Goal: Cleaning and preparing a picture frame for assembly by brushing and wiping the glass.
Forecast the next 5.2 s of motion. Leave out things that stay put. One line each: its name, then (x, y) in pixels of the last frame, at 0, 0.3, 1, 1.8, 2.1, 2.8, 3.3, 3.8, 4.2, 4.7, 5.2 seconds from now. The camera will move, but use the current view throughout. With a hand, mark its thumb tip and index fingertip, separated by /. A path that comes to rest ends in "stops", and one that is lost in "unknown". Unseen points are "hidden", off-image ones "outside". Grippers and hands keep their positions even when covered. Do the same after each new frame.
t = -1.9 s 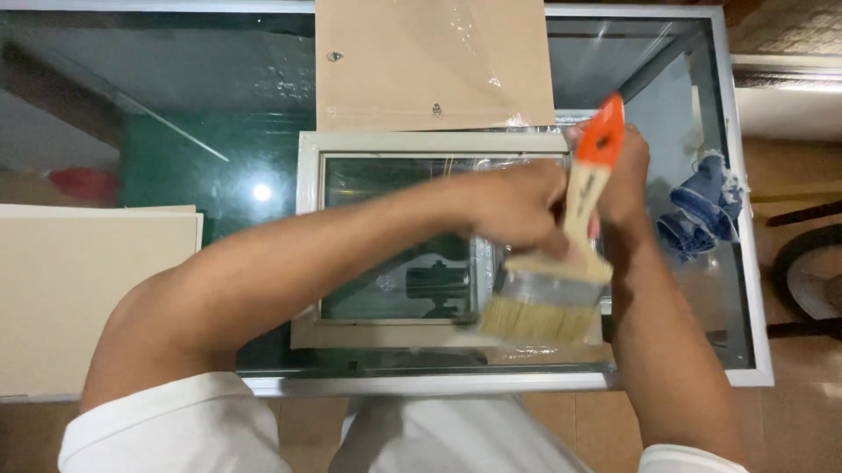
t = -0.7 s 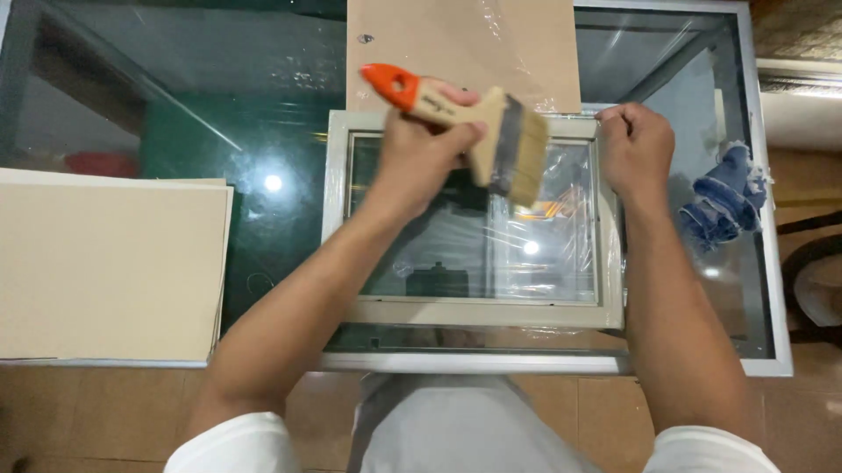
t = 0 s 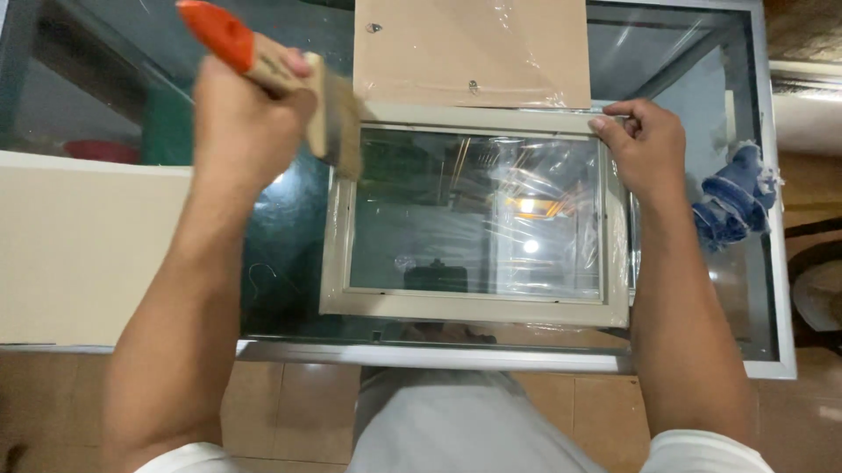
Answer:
paintbrush with orange-tipped handle: (283, 81) (421, 104) (249, 136) (368, 210) (393, 163) (695, 61) (688, 67) stops
blue denim rag: (734, 197) (734, 197) (734, 197) (734, 197) (734, 197) (734, 197) (734, 197) (712, 157) (505, 205) (533, 186) (518, 188)
left hand: (320, 92)/(312, 78) (445, 121)/(440, 98) (292, 159)/(287, 138) (382, 220)/(385, 197) (405, 179)/(397, 126) (357, 111)/(338, 86) (354, 109)/(341, 86) (430, 151)/(430, 107) (480, 200)/(482, 172) (500, 214)/(493, 155) (497, 214)/(494, 186)
right hand: (599, 126)/(607, 115) (600, 125)/(607, 121) (600, 125)/(605, 121) (601, 123)/(610, 117) (488, 251)/(502, 139) (650, 110)/(710, 60) (709, 117)/(776, 78) (710, 168)/(749, 110) (518, 220)/(512, 168) (543, 201)/(550, 169) (514, 209)/(510, 176)

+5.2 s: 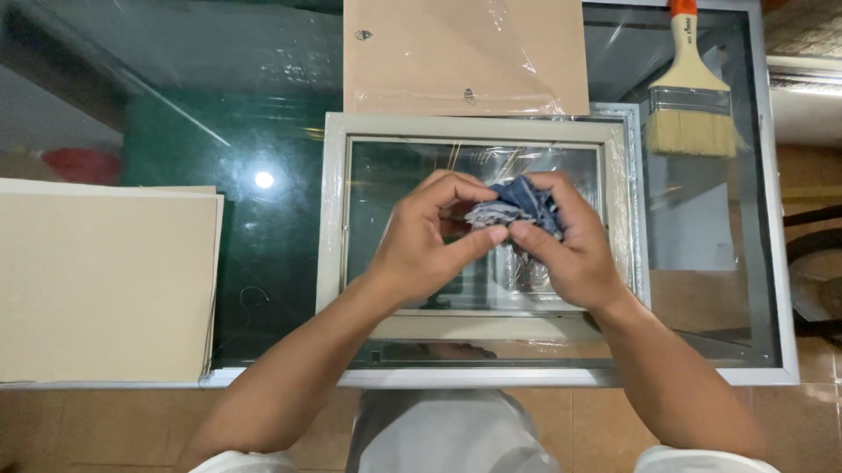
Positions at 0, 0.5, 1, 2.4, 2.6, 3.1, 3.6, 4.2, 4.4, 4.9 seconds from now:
blue denim rag: (521, 210) (508, 219) (597, 202) (402, 189) (565, 217) (379, 221) (502, 240) (588, 284) (484, 278) (558, 285)
left hand: (498, 232)/(494, 203) (500, 250)/(517, 241) (343, 123)/(336, 113) (350, 121)/(347, 119) stops
right hand: (515, 226)/(510, 191) (518, 234)/(504, 194) (592, 192)/(596, 161) (419, 193)/(421, 171) (570, 208)/(578, 191) (400, 227)/(398, 196) (512, 245)/(520, 222) (595, 277)/(606, 254) (492, 280)/(501, 254) (561, 282)/(569, 259)

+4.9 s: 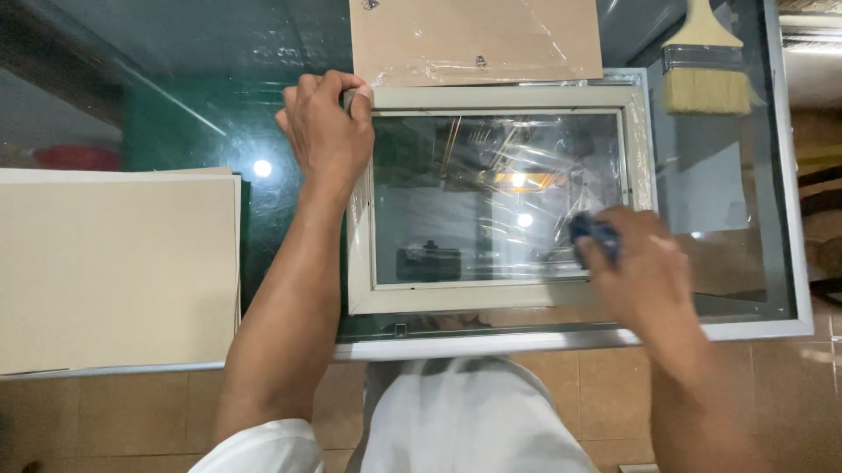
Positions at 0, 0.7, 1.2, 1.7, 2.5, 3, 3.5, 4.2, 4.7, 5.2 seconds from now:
blue denim rag: (593, 238) (586, 192) (398, 178) (451, 153) (527, 143) (574, 136) (398, 175) (390, 155) (430, 249) (444, 251)
right hand: (582, 244)/(588, 222) (574, 198)/(583, 172) (406, 188)/(407, 164) (461, 159)/(462, 136) (397, 147)/(391, 123) (575, 147)/(578, 131) (409, 190)/(392, 173) (399, 169)/(384, 153) (443, 266)/(417, 249) (457, 261)/(433, 241)

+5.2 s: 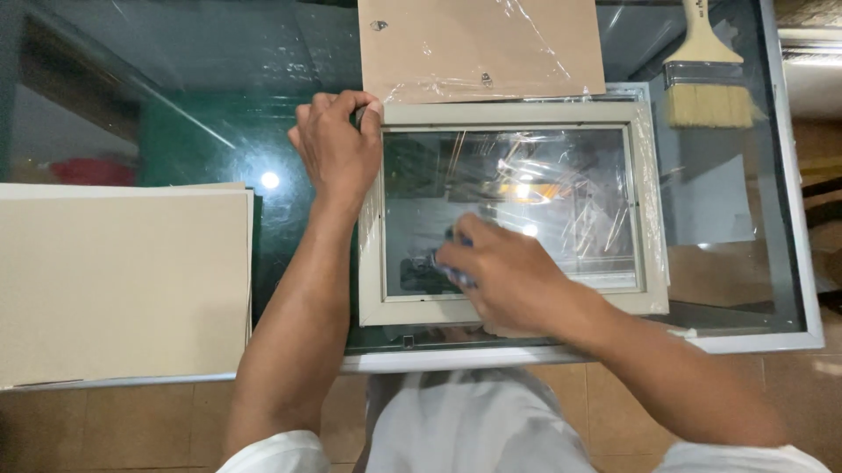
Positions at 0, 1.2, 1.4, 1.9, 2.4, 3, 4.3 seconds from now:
blue denim rag: (454, 263) (483, 170) (506, 270) (494, 156) (520, 183) (512, 210) (571, 158)
right hand: (467, 273)/(443, 253) (492, 186)/(479, 164) (520, 282)/(496, 265) (501, 176)/(492, 155) (527, 201)/(511, 178) (532, 232)/(505, 196) (574, 181)/(576, 151)

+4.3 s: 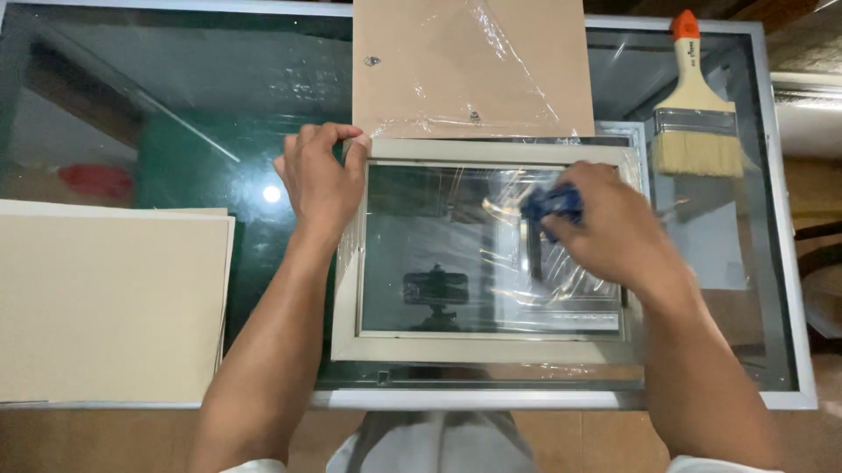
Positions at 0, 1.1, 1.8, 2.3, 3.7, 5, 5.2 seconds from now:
blue denim rag: (553, 206) (616, 247) (572, 208) (595, 187) (468, 275) (525, 224) (585, 183)
right hand: (554, 229)/(558, 199) (625, 256)/(613, 244) (570, 229)/(576, 201) (586, 209)/(592, 179) (495, 289)/(465, 256) (534, 240)/(522, 208) (578, 207)/(579, 171)

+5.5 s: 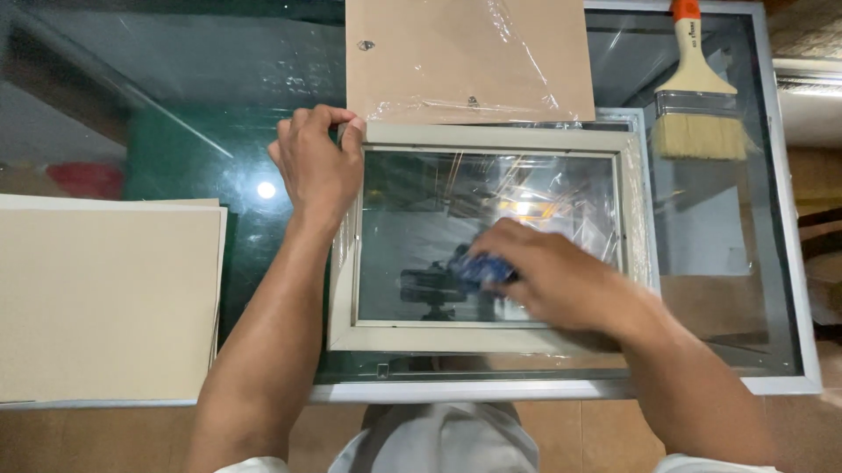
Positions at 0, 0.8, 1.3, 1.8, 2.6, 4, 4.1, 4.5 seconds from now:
blue denim rag: (482, 269) (613, 211) (486, 221) (436, 186) (519, 267) (613, 202) (619, 198) (385, 216)
left hand: (357, 127)/(352, 125) (354, 126)/(351, 122) (475, 225)/(496, 183) (442, 187)/(426, 151) (478, 274)/(529, 262) (598, 204)/(594, 189) (579, 214)/(578, 196) (387, 234)/(361, 194)
right hand: (513, 279)/(485, 252) (612, 218)/(618, 201) (499, 240)/(494, 200) (618, 163)/(621, 126) (618, 159)/(613, 130) (626, 157)/(620, 131) stops

